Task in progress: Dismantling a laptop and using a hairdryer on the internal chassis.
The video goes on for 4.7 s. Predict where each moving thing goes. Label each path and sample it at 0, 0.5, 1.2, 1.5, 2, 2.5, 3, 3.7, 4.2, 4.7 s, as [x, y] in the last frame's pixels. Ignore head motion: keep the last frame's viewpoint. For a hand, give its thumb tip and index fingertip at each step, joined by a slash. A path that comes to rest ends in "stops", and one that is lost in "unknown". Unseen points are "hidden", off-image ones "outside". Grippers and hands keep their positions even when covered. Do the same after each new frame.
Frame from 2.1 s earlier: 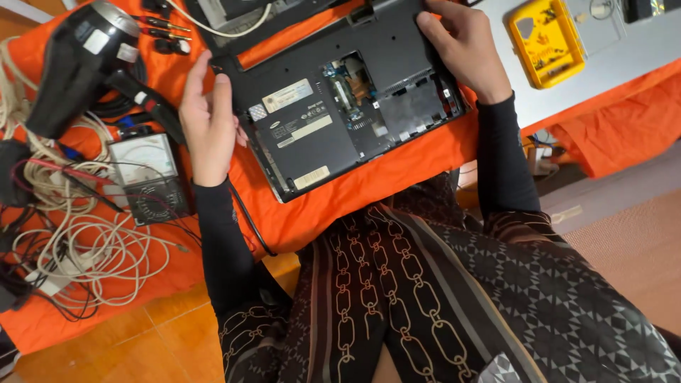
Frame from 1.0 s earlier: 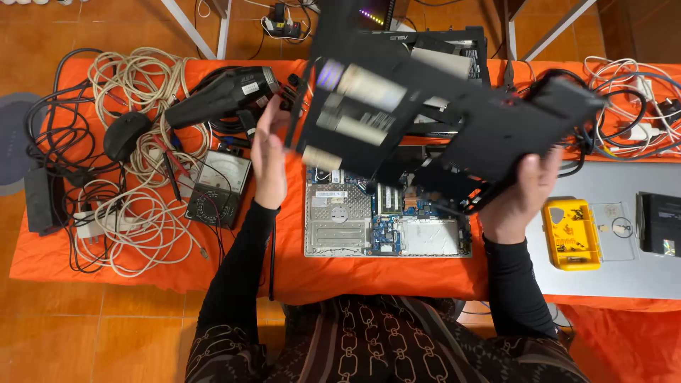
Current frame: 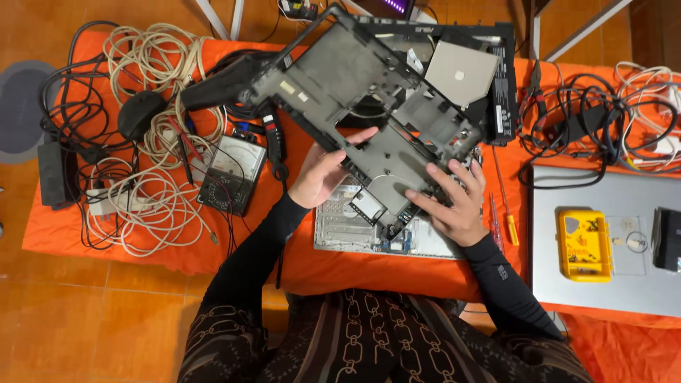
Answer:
black laptop bottom case: [367, 122] [388, 149] [384, 177] [427, 121] [425, 114] [395, 144] [400, 122] [391, 118] [392, 103] [390, 102]
left hand: [343, 152]/[352, 148] [337, 169]/[354, 143] [314, 140]/[371, 168] [298, 151]/[351, 150] [344, 184]/[343, 158] [311, 163]/[328, 159] [315, 142]/[328, 143] [297, 121]/[320, 116] [291, 113]/[330, 106] [287, 113]/[324, 103]
right hand: [424, 193]/[409, 193] [507, 150]/[453, 137] [446, 167]/[420, 164] [461, 165]/[443, 162] [454, 158]/[438, 150] [438, 180]/[430, 178] [435, 167]/[425, 168] [480, 142]/[459, 127] [487, 134]/[470, 127] [497, 130]/[463, 114]

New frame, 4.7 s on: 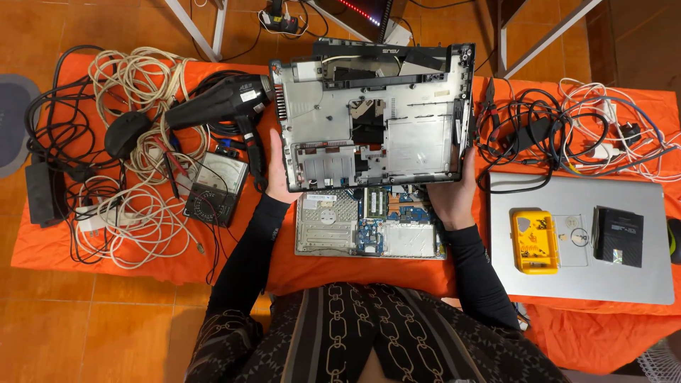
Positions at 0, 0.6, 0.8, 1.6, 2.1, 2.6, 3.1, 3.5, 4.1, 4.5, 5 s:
black laptop bottom case: [372, 123] [372, 123] [372, 121] [373, 114] [338, 113] [206, 89] [158, 83] [130, 75] [218, 39] [280, 45] [275, 49]
black hair dryer: [221, 102] [221, 102] [221, 102] [221, 102] [221, 102] [221, 102] [249, 107] [272, 83] [438, 104] [448, 115] [421, 128]
left hand: [272, 134]/[309, 124] [268, 132]/[306, 125] [269, 129]/[301, 122] [255, 128]/[301, 110] [210, 132]/[292, 100] [126, 143]/[144, 107] [70, 160]/[107, 84] [80, 161]/[98, 104] [144, 111]/[168, 86] [200, 105]/[225, 87] [200, 107]/[219, 81]
right hand: [472, 151]/[441, 134] [471, 154]/[449, 138] [469, 153]/[442, 140] [466, 150]/[441, 133] [442, 148]/[424, 133] [327, 131]/[325, 108] [232, 125]/[237, 128] [278, 121]/[280, 121] [413, 156]/[421, 148] [418, 165]/[423, 157] [390, 171]/[394, 173]

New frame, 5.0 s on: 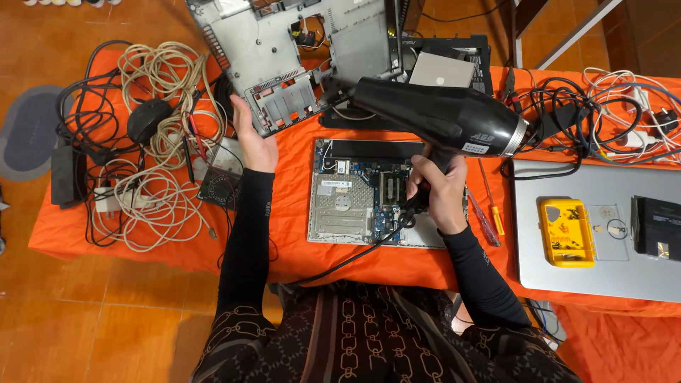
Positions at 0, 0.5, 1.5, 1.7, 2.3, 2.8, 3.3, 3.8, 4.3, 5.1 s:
black laptop bottom case: [303, 48] [312, 55] [313, 64] [316, 67] [336, 67] [300, 81] [315, 54] [312, 77] stops
black hair dryer: [447, 117] [425, 124] [422, 128] [420, 127] [423, 123] [423, 62] [393, 82] [415, 70] [416, 72] [420, 77]
left hand: [232, 101]/[250, 80] [238, 113]/[259, 116] [237, 114]/[253, 135] [240, 115]/[257, 134] [255, 120]/[267, 140] [249, 121]/[265, 139] [250, 120]/[266, 140] [259, 121]/[272, 139] stops
right hand: [416, 159]/[421, 162] [406, 165]/[411, 162] [401, 170]/[403, 173] [400, 170]/[402, 174] [400, 167]/[402, 166] [395, 119]/[402, 115] [382, 126]/[383, 106] [391, 113]/[395, 95] [393, 119]/[382, 104] [410, 135]/[386, 105]

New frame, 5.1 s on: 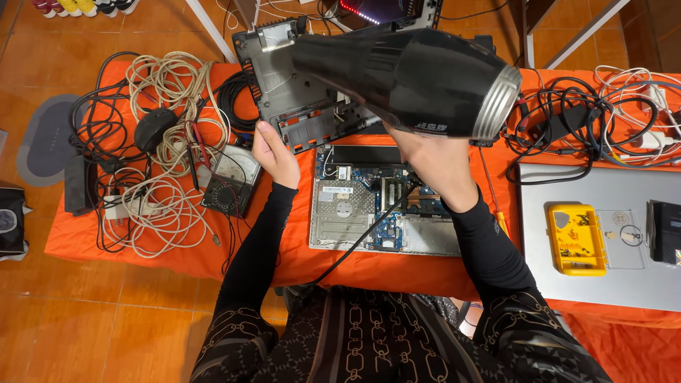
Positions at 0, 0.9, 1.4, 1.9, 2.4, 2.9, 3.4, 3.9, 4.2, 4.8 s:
black laptop bottom case: [314, 83] [303, 89] [304, 81] [298, 92] [312, 71] [304, 69] stops
black hair dryer: [415, 81] [391, 87] [415, 74] [390, 87] [368, 105] [366, 111] [375, 114] [379, 115] [377, 117] [368, 127]
left hand: [263, 125]/[275, 142] [261, 126]/[274, 142] [257, 128]/[271, 144] [255, 129]/[271, 144] [254, 129]/[269, 144] [248, 130]/[264, 146] stops
right hand: [408, 138]/[383, 108] [397, 131]/[376, 108] [395, 129]/[384, 112] [388, 135]/[375, 117] [359, 147]/[356, 124] [363, 146]/[359, 122] [368, 151]/[366, 127] [383, 157]/[366, 141] [383, 157]/[361, 141] [376, 164]/[359, 149]

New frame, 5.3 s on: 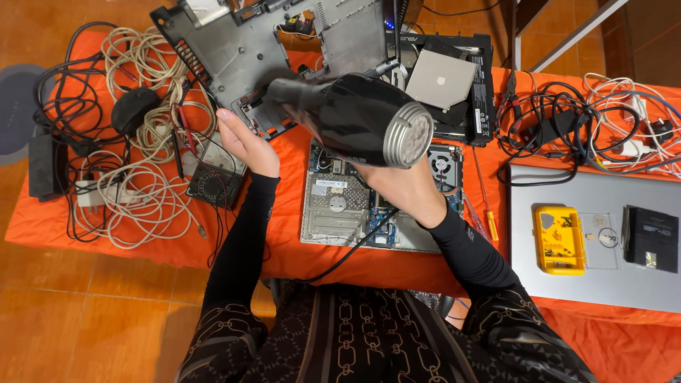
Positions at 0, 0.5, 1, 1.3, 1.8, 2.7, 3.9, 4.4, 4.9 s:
black laptop bottom case: [285, 47] [280, 43] [283, 47] [280, 47] [267, 44] [265, 42] [304, 57] stops
black hair dryer: [353, 117] [358, 106] [335, 137] [333, 143] [372, 101] [412, 70] [461, 47] [532, 45] [559, 49]
left hand: [221, 114]/[240, 130] [218, 111]/[238, 126] [219, 113]/[237, 130] [215, 115]/[234, 105] [206, 116]/[213, 96] [206, 112]/[208, 95] [228, 109]/[247, 131] stops
right hand: [356, 158]/[341, 139] [350, 148]/[346, 124] [345, 174]/[342, 149] [344, 173]/[346, 159] [366, 145]/[360, 120] [396, 115]/[396, 96] [427, 89]/[431, 88] [485, 70]/[492, 73] [504, 64]/[508, 69]

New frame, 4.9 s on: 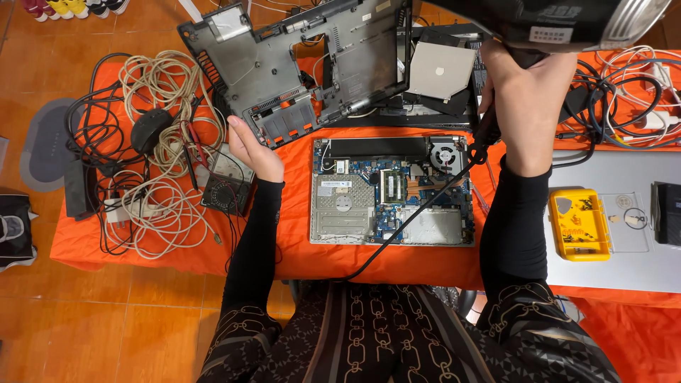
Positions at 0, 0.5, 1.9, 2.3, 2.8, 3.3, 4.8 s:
black hair dryer: [543, 19] [516, 20] [486, 24] [492, 25] [485, 30] [481, 30] [476, 30]
left hand: [230, 120]/[250, 139] [223, 120]/[244, 134] [218, 121]/[242, 131] [222, 122]/[244, 121] stops
right hand: [488, 43]/[493, 47] [477, 47]/[479, 56] [455, 63]/[462, 65] [459, 62]/[462, 59] [457, 62]/[460, 61] [453, 65]/[455, 60] [447, 68]/[451, 69]

